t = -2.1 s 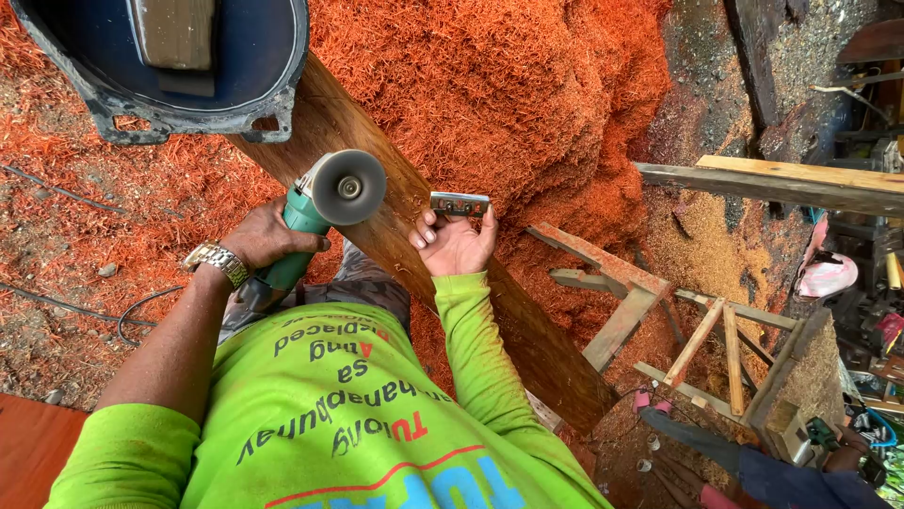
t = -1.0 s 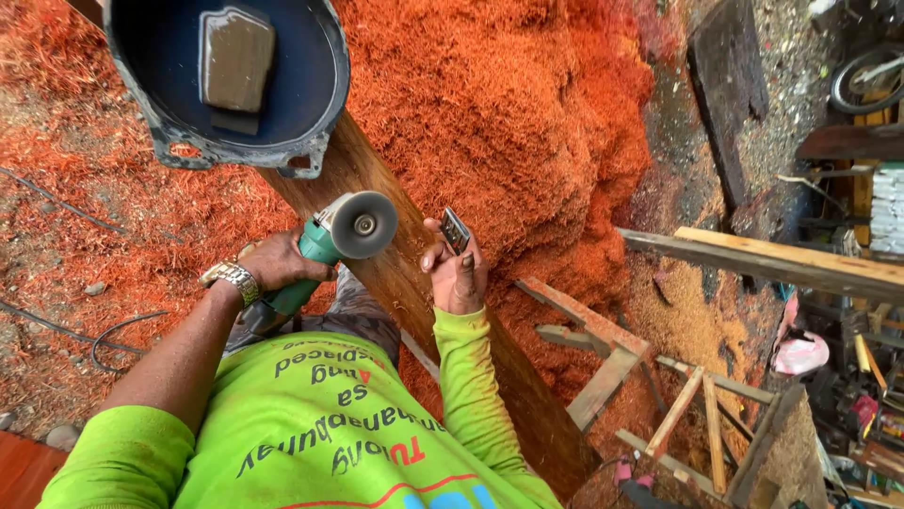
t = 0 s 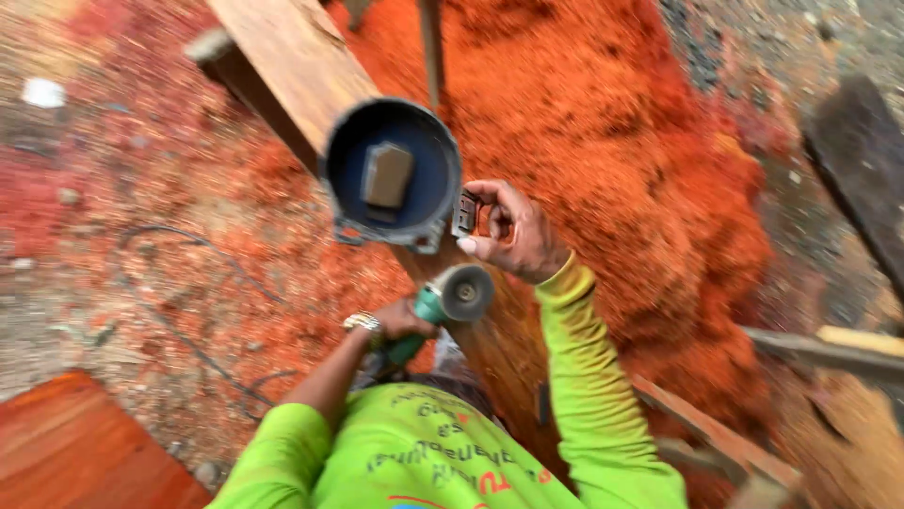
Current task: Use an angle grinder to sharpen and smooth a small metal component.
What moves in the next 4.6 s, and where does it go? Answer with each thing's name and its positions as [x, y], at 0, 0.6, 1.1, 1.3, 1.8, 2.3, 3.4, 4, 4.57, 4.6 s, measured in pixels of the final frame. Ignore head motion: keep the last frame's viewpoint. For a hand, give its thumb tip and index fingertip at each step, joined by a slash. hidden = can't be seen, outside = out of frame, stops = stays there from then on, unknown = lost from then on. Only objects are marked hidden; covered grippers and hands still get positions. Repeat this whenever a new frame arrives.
small metal planer blade: [465, 213] [343, 181] [337, 176] [343, 179] [354, 180] [477, 263] [462, 308] [465, 302] [472, 297] [472, 297]
right hand: [464, 249]/[472, 187] [357, 205]/[343, 158] [350, 177]/[332, 162] [354, 179]/[336, 164] [359, 214]/[358, 154] [455, 281]/[507, 251] [438, 318]/[478, 292] [444, 315]/[481, 290] [452, 308]/[489, 289] [452, 308]/[489, 289]

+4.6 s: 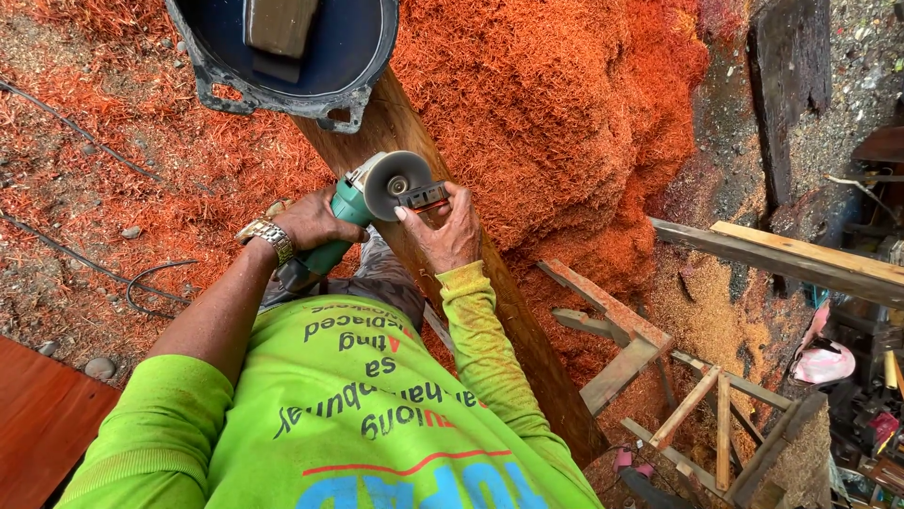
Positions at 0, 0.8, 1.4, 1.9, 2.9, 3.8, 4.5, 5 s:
small metal planer blade: [422, 197] [433, 191] [439, 191] [445, 189] [411, 208] [412, 205] [419, 201] [425, 197]
right hand: [397, 211]/[443, 185] [407, 203]/[451, 182] [415, 199]/[459, 184] [421, 199]/[464, 185] [382, 221]/[431, 188] [384, 217]/[430, 189] [394, 216]/[438, 190] [400, 210]/[445, 188]

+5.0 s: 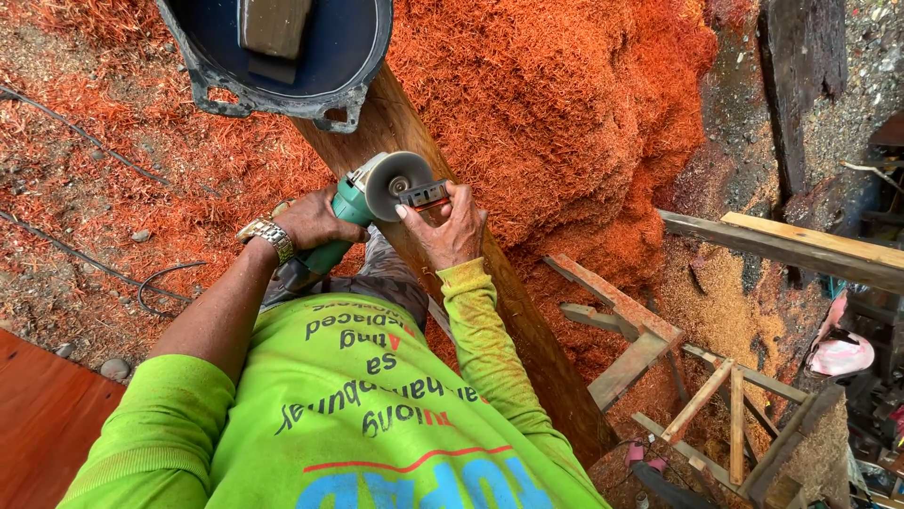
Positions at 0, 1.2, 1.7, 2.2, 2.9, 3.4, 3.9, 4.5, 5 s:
small metal planer blade: [424, 195] [483, 201] [501, 229] [490, 226] [493, 225] [496, 220] [505, 197] [340, 41] outside
right hand: [399, 209]/[444, 185] [490, 200]/[478, 192] [531, 234]/[479, 217] [525, 228]/[477, 217] [526, 223]/[480, 220] [526, 219]/[484, 216] [545, 197]/[492, 190] [325, 65]/[339, 42] outside

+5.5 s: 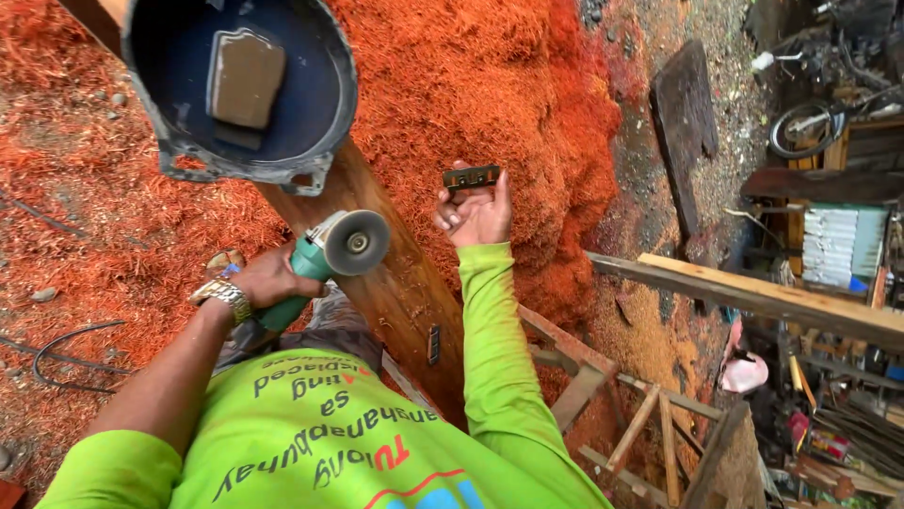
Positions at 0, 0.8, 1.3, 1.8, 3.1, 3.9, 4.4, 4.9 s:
small metal planer blade: [472, 177] [466, 228] [382, 260] [374, 260] [380, 252] [388, 248] [393, 244] [399, 241]
right hand: [509, 173]/[456, 159] [498, 235]/[449, 212] [362, 278]/[403, 240] [347, 274]/[393, 241] [355, 266]/[396, 238] [362, 257]/[403, 235] [370, 254]/[411, 233] [376, 250]/[417, 232]

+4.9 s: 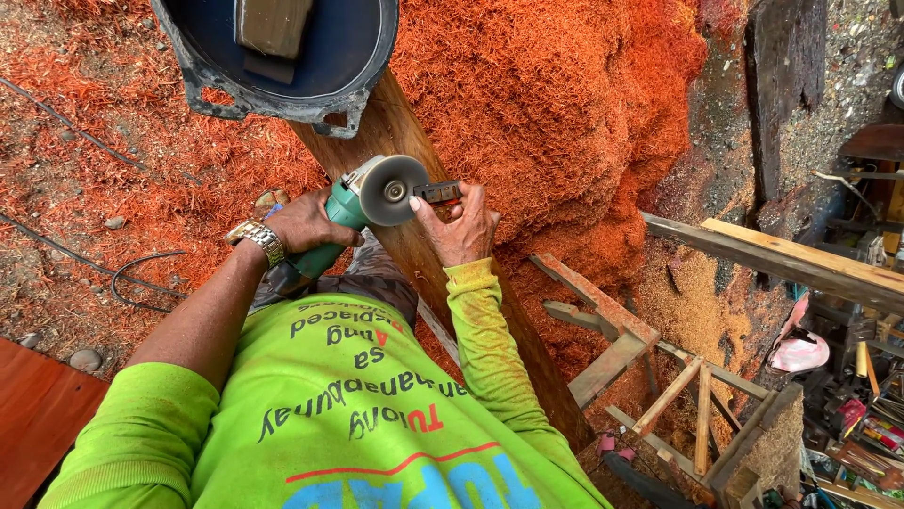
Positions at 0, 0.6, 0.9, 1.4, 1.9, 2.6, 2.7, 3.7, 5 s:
small metal planer blade: [438, 192] [449, 194] [484, 222] [488, 229] [481, 227] [480, 226] [479, 226] [477, 225] [469, 222]
right hand: [413, 200]/[458, 183] [430, 197]/[466, 187] [521, 230]/[466, 209] [521, 230]/[464, 219] [517, 228]/[463, 213] [514, 228]/[473, 215] [514, 228]/[470, 213] [510, 224]/[470, 217] [463, 227]/[471, 210]

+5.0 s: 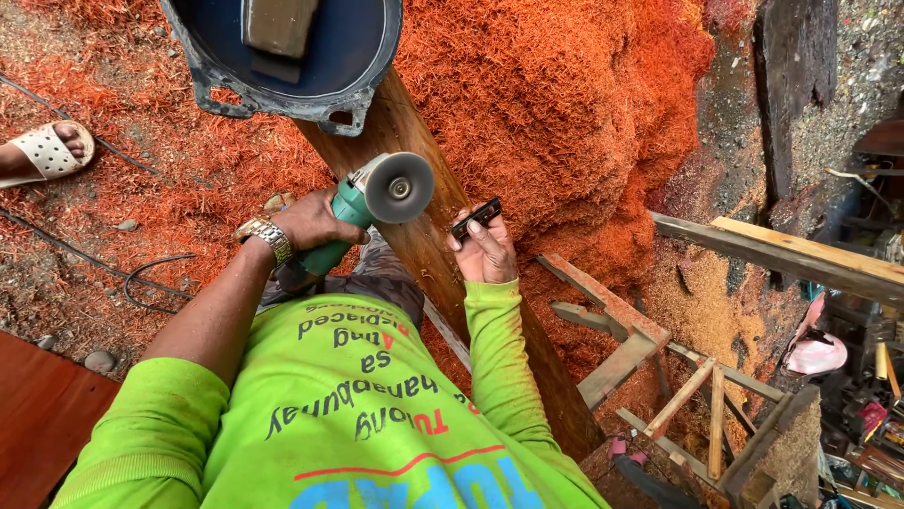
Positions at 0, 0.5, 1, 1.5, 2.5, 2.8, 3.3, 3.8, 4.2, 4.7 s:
small metal planer blade: [476, 219] [476, 220] [478, 221] [480, 223] [456, 224] [439, 229] [432, 224] [449, 211] [425, 208] [420, 208]
right hand: [470, 225]/[478, 208] [472, 225]/[479, 206] [474, 226]/[482, 207] [476, 226]/[487, 201] [456, 224]/[456, 209] [443, 242]/[436, 223] [416, 246]/[449, 202] [425, 227]/[468, 199] [403, 227]/[450, 192] [395, 227]/[440, 191]

